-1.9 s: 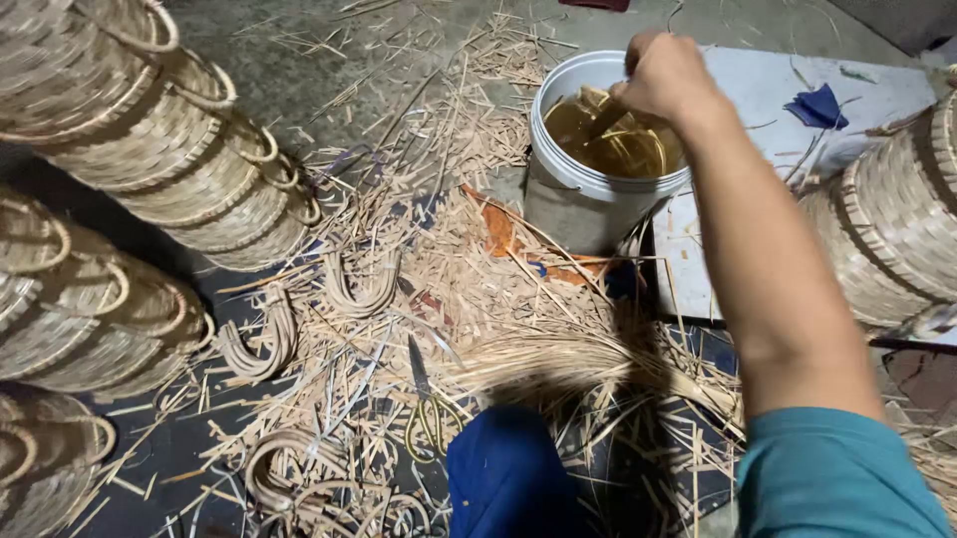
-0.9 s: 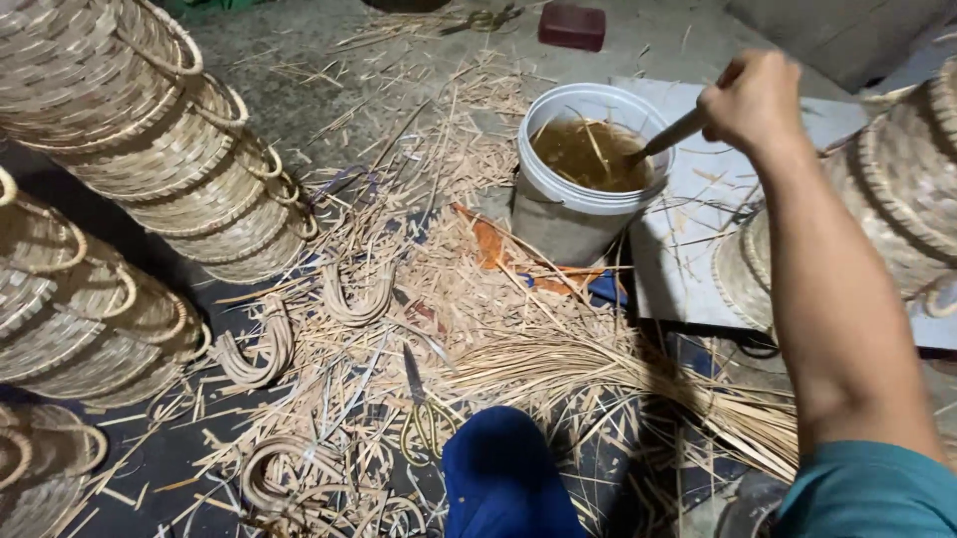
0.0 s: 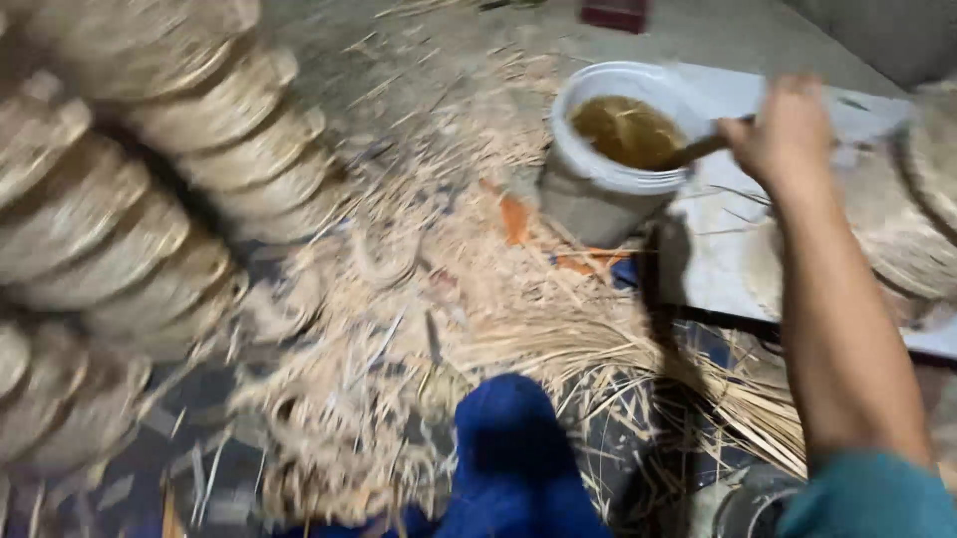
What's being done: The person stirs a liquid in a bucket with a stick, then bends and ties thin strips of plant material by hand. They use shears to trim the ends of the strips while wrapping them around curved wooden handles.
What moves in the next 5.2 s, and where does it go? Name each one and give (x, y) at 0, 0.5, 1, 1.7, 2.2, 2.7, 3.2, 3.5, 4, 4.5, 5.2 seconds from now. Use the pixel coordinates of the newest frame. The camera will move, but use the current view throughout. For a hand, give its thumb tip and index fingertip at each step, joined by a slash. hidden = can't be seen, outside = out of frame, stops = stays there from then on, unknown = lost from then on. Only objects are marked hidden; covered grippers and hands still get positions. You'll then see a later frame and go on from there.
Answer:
dark wooden stirring stick: (703, 146) (724, 193) hidden hidden hidden hidden hidden hidden hidden hidden hidden
long thin golden rattan strip: hidden (259, 537) (510, 494) (474, 497) (500, 525) outside outside outside outside (659, 490) (606, 488)
U-shaped rattan handle: hidden hidden hidden (290, 488) (290, 488) (290, 488) (290, 488) (290, 488) (290, 488) (290, 488) (283, 461)
right hand: (718, 133)/(764, 108) (489, 401)/(478, 387) unknown

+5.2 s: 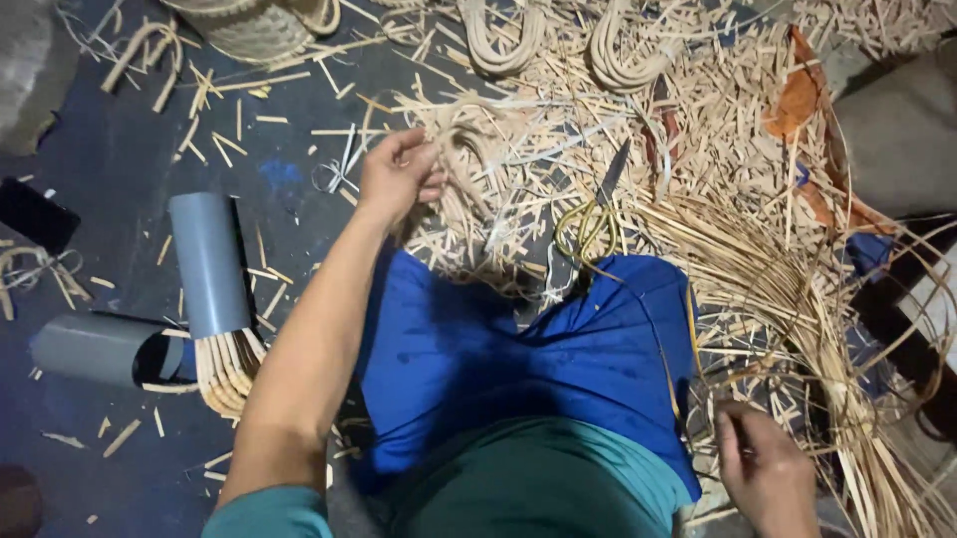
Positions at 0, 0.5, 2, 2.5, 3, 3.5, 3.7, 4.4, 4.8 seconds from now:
long thin golden rattan strip: (691, 389) (672, 392) (700, 287) (666, 368) (657, 360) (658, 357) (653, 353) (526, 316) (442, 340)
U-shaped rattan handle: (437, 157) (439, 185) (485, 221) (390, 462) (396, 411) (413, 377) (339, 406) (411, 388) (421, 385)
tied bundle of curved rattan handles: (476, 146) (473, 167) (534, 203) (464, 180) stops
left hand: (431, 159)/(421, 147) (428, 217)/(416, 204) (459, 222)/(467, 211) (418, 400)/(420, 359) (436, 394)/(445, 358) (451, 443)/(452, 432) (382, 365)/(382, 358) (397, 364)/(407, 339) (409, 362)/(397, 328)
right hand: (725, 422)/(727, 410) (676, 439)/(678, 430) (704, 323)/(708, 310) (498, 329)/(499, 330) (511, 318)/(514, 320) (520, 313)/(522, 325) (536, 304)/(533, 302) (535, 324)/(530, 311) (473, 339)/(466, 332)

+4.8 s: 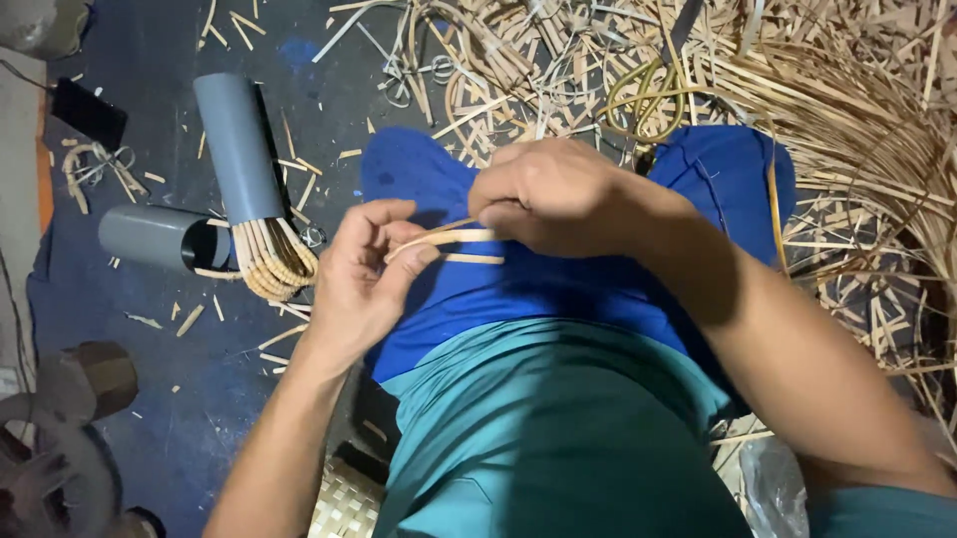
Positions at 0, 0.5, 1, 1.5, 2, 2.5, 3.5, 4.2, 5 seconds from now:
long thin golden rattan strip: (461, 223) (493, 225) (501, 215) (494, 201) (517, 220) (695, 257) (470, 247) (531, 234) (607, 217)
U-shaped rattan handle: (411, 248) (436, 240) (436, 234) (426, 231) (423, 245) (432, 216) (449, 219) (459, 239) (519, 243)
left hand: (428, 249)/(414, 213) (452, 243)/(454, 218) (453, 235)/(456, 212) (444, 233)/(445, 217) (441, 249)/(440, 232) (435, 223)/(432, 210) (451, 221)/(445, 220) (470, 233)/(462, 239) (513, 247)/(519, 232)
right hand: (492, 218)/(486, 212) (514, 229)/(498, 218) (525, 211)/(507, 207) (529, 196)/(525, 191) (550, 208)/(540, 209) (485, 225)/(488, 222) (473, 263)/(484, 285) (493, 246)/(488, 230) (520, 236)/(539, 254)

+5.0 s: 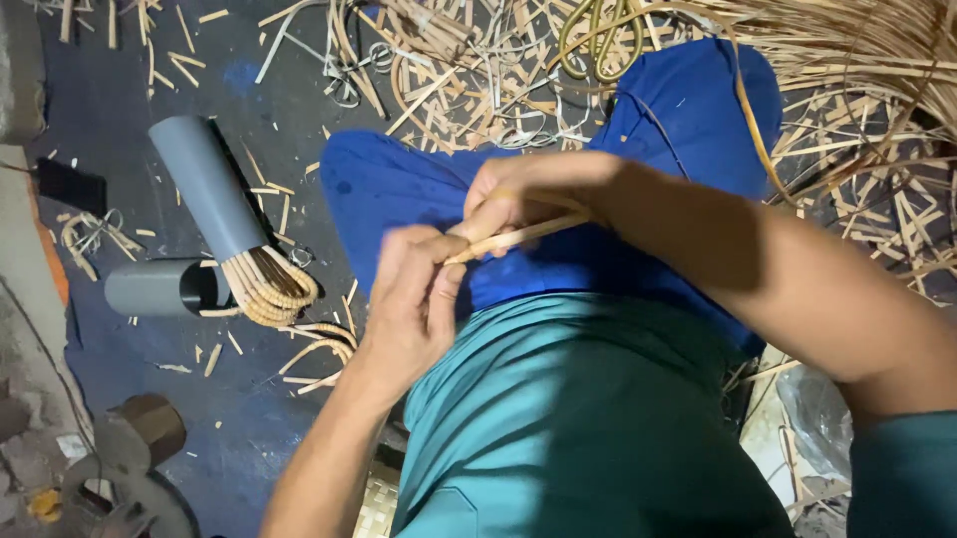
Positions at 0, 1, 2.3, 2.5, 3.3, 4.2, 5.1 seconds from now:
long thin golden rattan strip: (553, 200) (506, 212) (511, 226) (531, 228) (594, 157) (503, 207) (492, 234)
U-shaped rattan handle: (461, 256) (439, 240) (475, 247) (481, 250) (480, 213) (494, 190) (465, 198)
left hand: (456, 260)/(457, 245) (435, 244)/(434, 238) (464, 253)/(457, 246) (471, 254)/(466, 246) (468, 212)/(475, 204) (482, 195)/(489, 190) (440, 200)/(457, 194)
right hand: (471, 241)/(499, 253) (567, 186)/(564, 182) (459, 220)/(475, 225) (472, 222)/(492, 238) (643, 163)/(638, 165) (535, 245)/(510, 228) (514, 269)/(502, 256)

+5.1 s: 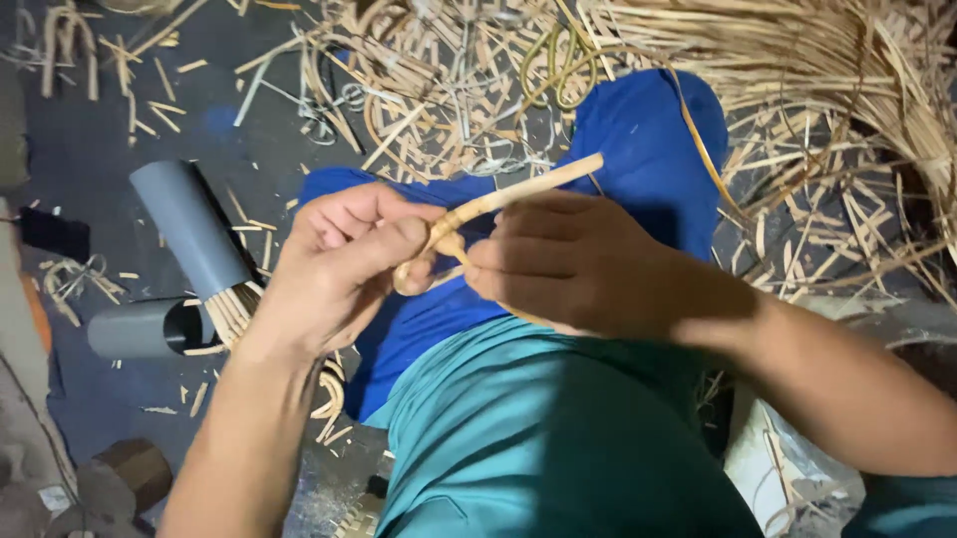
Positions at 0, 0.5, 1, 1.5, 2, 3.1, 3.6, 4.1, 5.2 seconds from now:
long thin golden rattan strip: (467, 262) (385, 346) (410, 289) (513, 273) (523, 241) (478, 280) (479, 221) (480, 346) (515, 250)
U-shaped rattan handle: (441, 229) (378, 326) (396, 309) (421, 310) (401, 285) (432, 301) (413, 288) (391, 274) (426, 293)
left hand: (418, 232)/(433, 226) (370, 339)/(375, 329) (389, 315)/(392, 321) (407, 317)/(411, 296) (386, 293)/(398, 283) (422, 309)/(432, 298) (405, 299)/(410, 283) (382, 283)/(390, 273) (420, 299)/(422, 281)
right hand: (488, 293)/(474, 281) (416, 375)/(388, 371) (373, 284)/(374, 280) (412, 292)/(429, 296) (561, 226)/(547, 222) (423, 277)/(415, 267) (449, 252)/(466, 272) (580, 319)/(571, 315) (424, 271)/(452, 276)

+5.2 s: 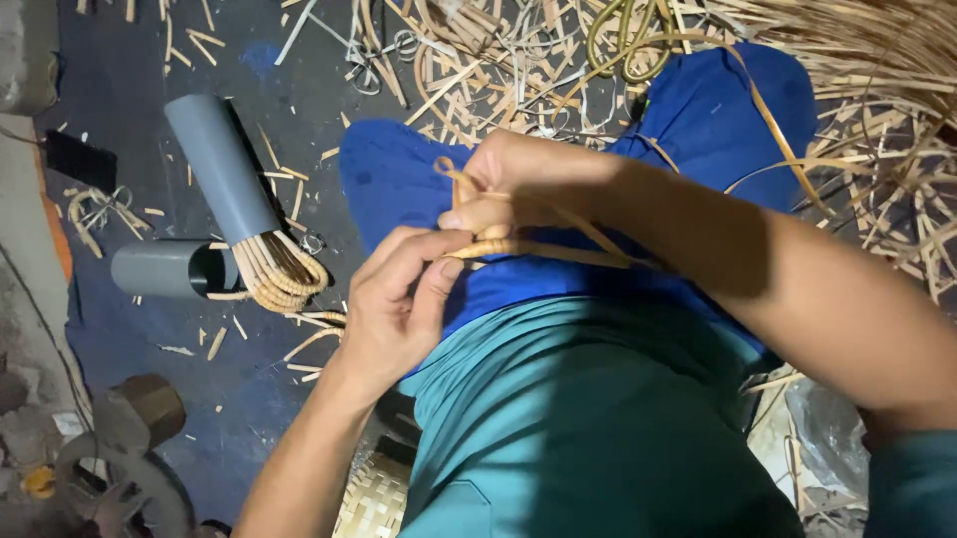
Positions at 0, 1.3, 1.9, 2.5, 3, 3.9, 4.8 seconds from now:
long thin golden rattan strip: (561, 214) (500, 282) (567, 243) (543, 275) (455, 231) (535, 320) (499, 251)
U-shaped rattan handle: (461, 251) (445, 264) (435, 228) (427, 225) (459, 222) (472, 255) (449, 227)
left hand: (454, 257)/(458, 237) (446, 268)/(436, 261) (430, 241)/(431, 227) (422, 234)/(427, 225) (444, 242)/(456, 225) (472, 271)/(456, 271) (445, 230)/(447, 214)
right hand: (456, 227)/(485, 235) (445, 253)/(455, 237) (516, 205)/(532, 231) (665, 238)/(663, 249) (468, 283)/(447, 259) (458, 237)/(474, 227) (543, 270)/(540, 236)

